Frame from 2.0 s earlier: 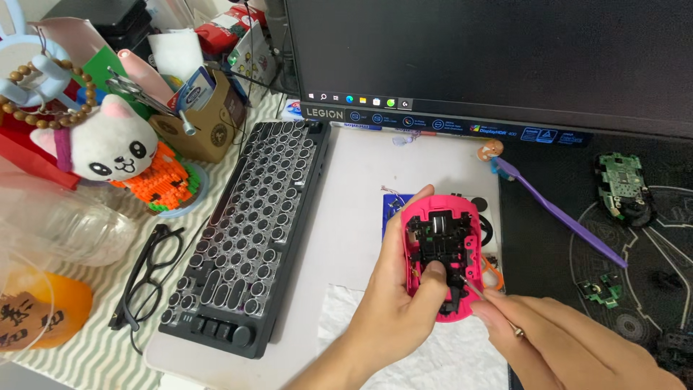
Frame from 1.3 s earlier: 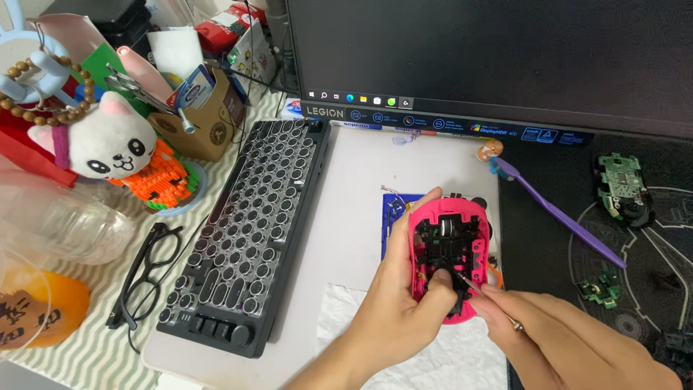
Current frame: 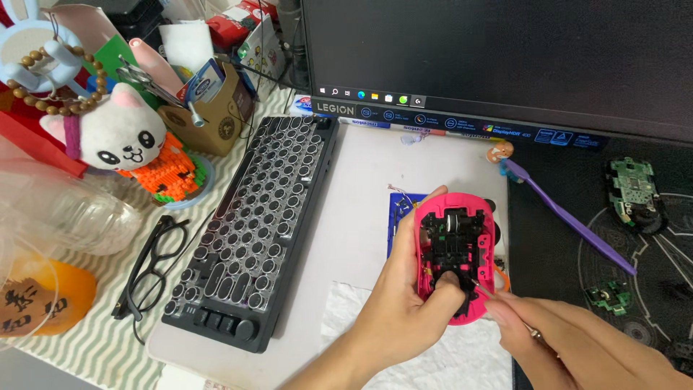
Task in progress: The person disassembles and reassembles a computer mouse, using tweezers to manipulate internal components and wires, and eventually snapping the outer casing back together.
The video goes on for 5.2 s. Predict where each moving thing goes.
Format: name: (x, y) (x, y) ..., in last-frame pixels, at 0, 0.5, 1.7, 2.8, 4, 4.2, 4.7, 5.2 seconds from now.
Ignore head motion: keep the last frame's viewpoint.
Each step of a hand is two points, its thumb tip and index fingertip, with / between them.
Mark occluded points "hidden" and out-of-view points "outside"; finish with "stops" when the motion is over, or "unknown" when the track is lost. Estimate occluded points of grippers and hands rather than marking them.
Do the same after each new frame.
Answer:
small metal screwdriver: (521, 321) (521, 323) (510, 320) (515, 317) (519, 317) (520, 316) (535, 302) (529, 308)
left hand: (454, 277)/(445, 193) (453, 276)/(445, 192) (457, 279)/(452, 194) stops
right hand: (506, 322)/(495, 299) (500, 317)/(495, 296) (501, 325)/(482, 290) (499, 315)/(492, 292) (501, 302)/(496, 296) (501, 305)/(497, 291) (526, 279)/(498, 294) (515, 286)/(496, 282)

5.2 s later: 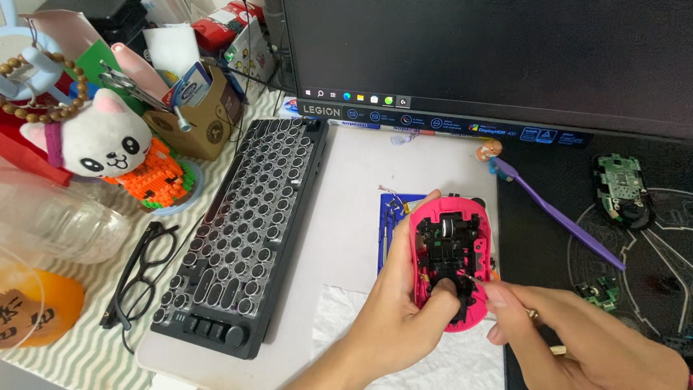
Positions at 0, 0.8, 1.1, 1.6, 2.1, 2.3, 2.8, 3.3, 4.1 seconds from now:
small metal screwdriver: (514, 305) (513, 304) (511, 303) (507, 305) (503, 309) (502, 308) (504, 309) (502, 314) (495, 314)
right hand: (500, 284)/(482, 280) (492, 296)/(478, 282) (492, 294)/(478, 278) (488, 297)/(472, 283) (492, 291)/(477, 286) (492, 291)/(478, 286) (498, 290)/(480, 285) (496, 295)/(479, 287) (487, 302)/(479, 294)

